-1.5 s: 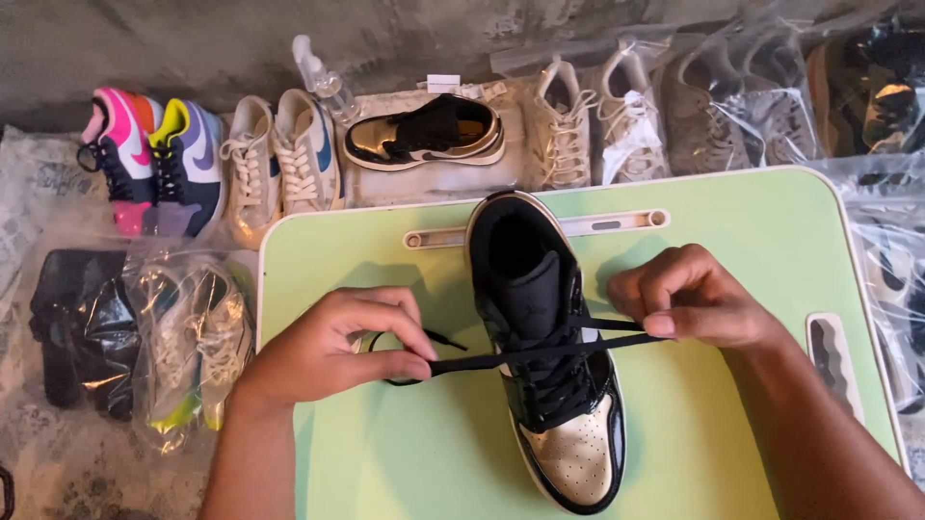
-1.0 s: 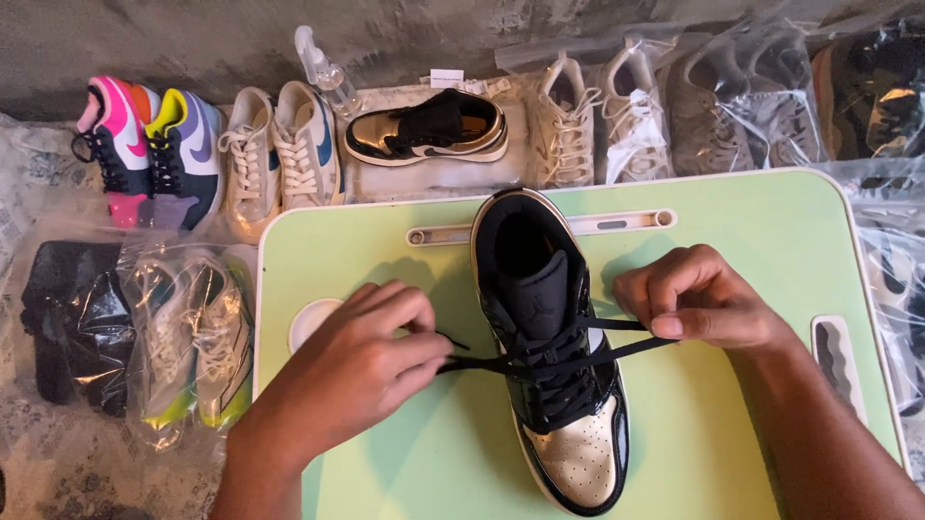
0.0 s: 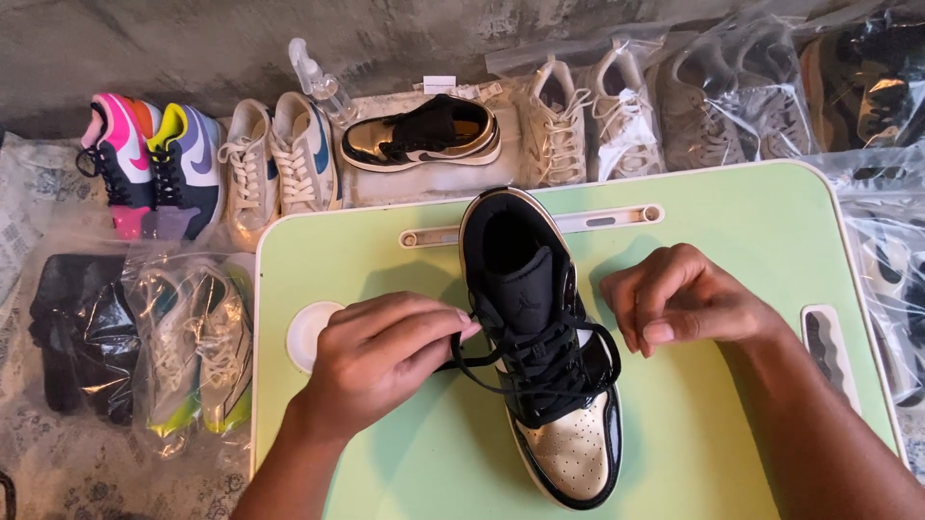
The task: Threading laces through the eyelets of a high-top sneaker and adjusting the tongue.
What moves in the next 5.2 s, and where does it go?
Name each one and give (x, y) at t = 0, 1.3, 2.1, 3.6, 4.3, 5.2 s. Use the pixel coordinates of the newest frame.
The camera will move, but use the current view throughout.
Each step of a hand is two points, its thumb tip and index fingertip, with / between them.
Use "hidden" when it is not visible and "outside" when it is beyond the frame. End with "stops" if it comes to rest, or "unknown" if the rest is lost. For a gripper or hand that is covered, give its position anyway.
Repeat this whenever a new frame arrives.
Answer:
left hand: (461, 321)/(460, 324) (459, 321)/(461, 315) (462, 310)/(468, 304) (480, 333)/(492, 285) (465, 309)/(490, 286) (476, 311)/(489, 288)
right hand: (652, 340)/(651, 354) (520, 304)/(521, 272) (506, 298)/(501, 290) (508, 296)/(513, 283) stops

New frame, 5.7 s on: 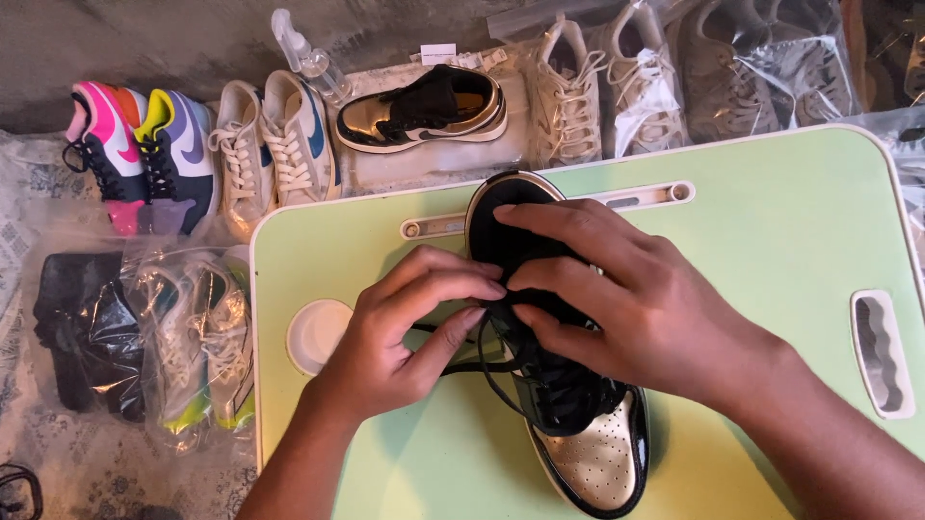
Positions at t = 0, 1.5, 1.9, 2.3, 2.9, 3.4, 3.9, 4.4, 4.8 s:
left hand: (473, 307)/(496, 293) (495, 356)/(491, 296) (479, 348)/(494, 283) (479, 349)/(498, 290) (491, 364)/(495, 282) (482, 374)/(465, 372) (455, 323)/(459, 329) (459, 321)/(469, 326) (463, 320)/(471, 322)
right hand: (519, 306)/(521, 279) (542, 315)/(539, 283) (574, 294)/(583, 298) (544, 311)/(545, 289) (536, 306)/(553, 294) (554, 293)/(576, 301) (548, 303)/(562, 303) (544, 304)/(560, 299) (539, 318)/(547, 286)

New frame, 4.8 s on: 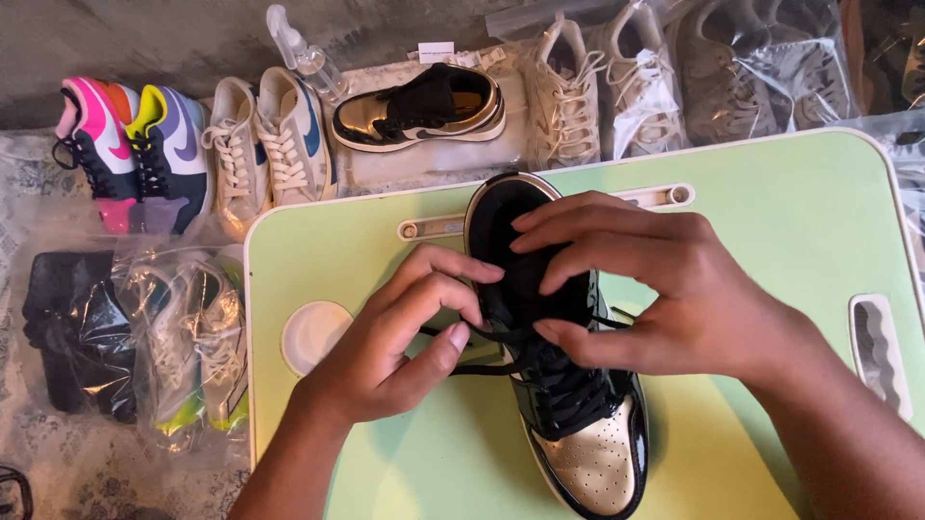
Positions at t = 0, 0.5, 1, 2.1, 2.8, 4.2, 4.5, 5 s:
black shoelace: (546, 354) (548, 348) (549, 345) (552, 341) (553, 339) (533, 372) (532, 380) (544, 378)
left hand: (462, 327)/(470, 328) (478, 357)/(478, 328) (480, 326)/(491, 286) (485, 316)/(505, 297) (506, 318)/(510, 297) (458, 411)/(482, 392) (499, 344)/(472, 354) (501, 343)/(469, 350)
right hand: (539, 325)/(547, 293) (550, 326)/(558, 293) (564, 314)/(587, 315) (560, 311)/(571, 311) (570, 306)/(585, 309) (509, 428)/(572, 416) (521, 364)/(585, 376) (595, 359)/(600, 359)

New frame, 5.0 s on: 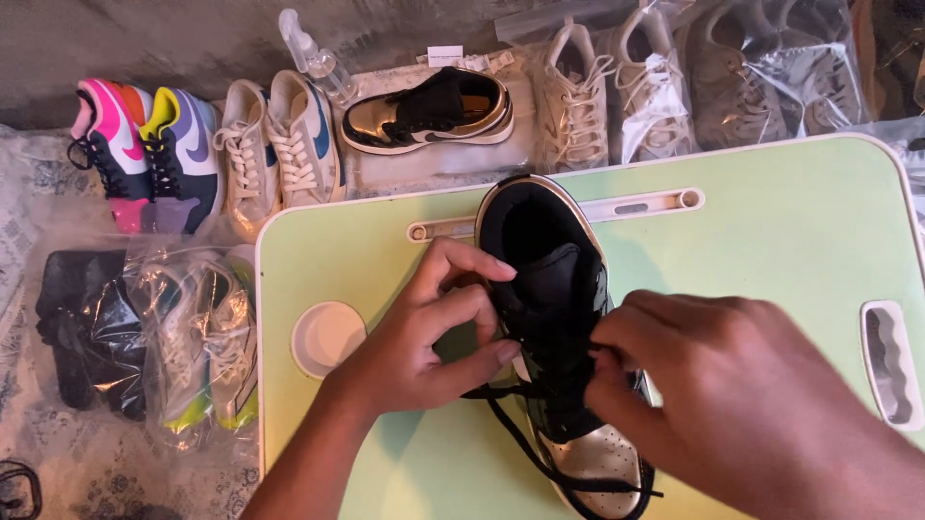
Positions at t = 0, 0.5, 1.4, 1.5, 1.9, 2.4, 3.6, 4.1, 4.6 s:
black and gold sneaker: (564, 351) (564, 352) (566, 350) (566, 350) (565, 349) (562, 349) (585, 355) stops
black shoelace: (554, 378) (564, 362) (567, 360) (567, 361) (562, 365) (562, 365) (593, 370) (602, 376) (606, 362)
left hand: (511, 343)/(478, 350) (503, 339)/(476, 341) (506, 341)/(479, 346) (508, 339)/(482, 344) (504, 340)/(480, 344) (530, 354)/(518, 294) (593, 349)/(570, 350) (630, 355)/(602, 353) (641, 411)/(614, 325)
right hand: (604, 360)/(609, 360) (663, 342)/(658, 336) (696, 295)/(657, 261) (611, 336)/(617, 320) (570, 329)/(590, 327) (581, 325)/(604, 319) (619, 328)/(655, 322) (647, 348)/(649, 325) (645, 366)/(651, 340)

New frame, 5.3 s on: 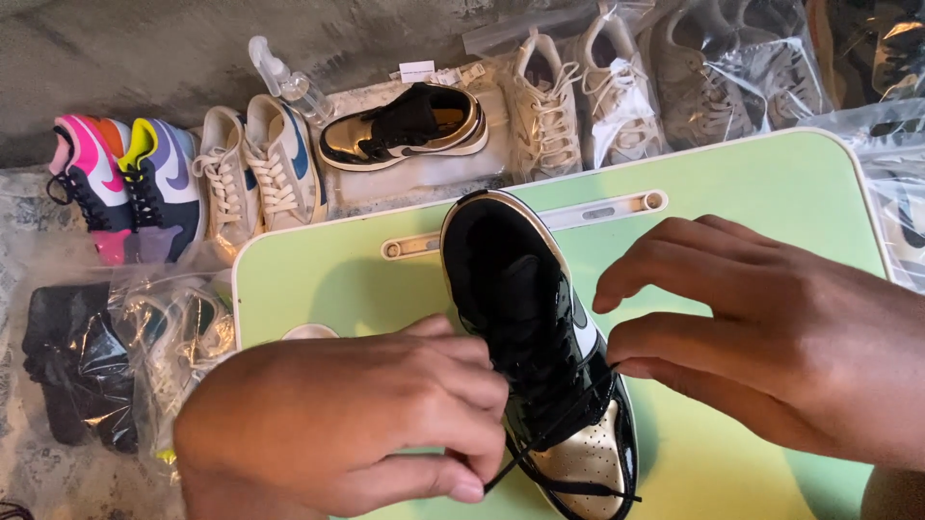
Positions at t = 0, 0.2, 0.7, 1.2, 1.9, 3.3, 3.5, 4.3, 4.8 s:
black shoelace: (554, 387) (555, 394) (578, 379) (578, 395) (592, 375) (620, 381) (608, 381) (583, 365) (582, 363)
left hand: (486, 497)/(452, 496) (548, 393)/(564, 374) (608, 377)/(581, 398) outside (639, 389)/(610, 372) (647, 313)/(642, 294) (610, 312)/(603, 266) (547, 298)/(541, 313) (542, 302)/(548, 283)
right hand: (633, 369)/(621, 349) (632, 377)/(609, 351) (632, 390)/(613, 371) (651, 352)/(626, 343) (654, 367)/(634, 375) (634, 355)/(614, 365) (623, 342)/(584, 330) (629, 297)/(633, 307) (599, 296)/(594, 301)

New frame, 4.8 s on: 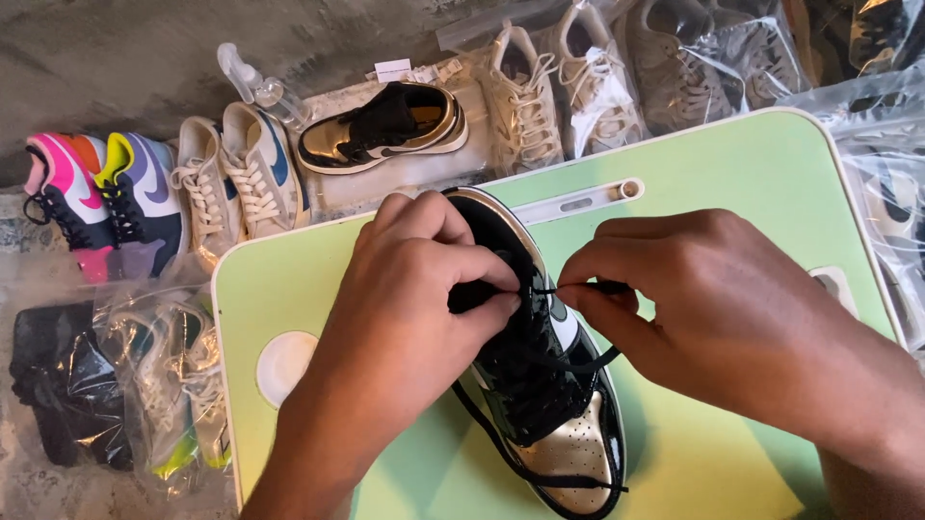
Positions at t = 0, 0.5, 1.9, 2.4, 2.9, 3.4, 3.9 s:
black and gold sneaker: (530, 355) (528, 356) (521, 355) (519, 355) (520, 355) (519, 350) (510, 351)
black shoelace: (556, 361) (549, 359) (515, 349) (529, 355) (535, 356) (522, 368) (514, 363)
left hand: (515, 301)/(520, 282) (518, 301)/(521, 286) (347, 326)/(351, 325) (505, 300)/(494, 286) (509, 299)/(504, 290) (490, 282)/(483, 290) (482, 279)/(478, 292)
right hand: (570, 293)/(566, 298) (554, 291)/(547, 297) (531, 301)/(501, 252) (561, 292)/(516, 253) (565, 287)/(528, 268) (510, 353)/(532, 317) (526, 325)/(555, 324)

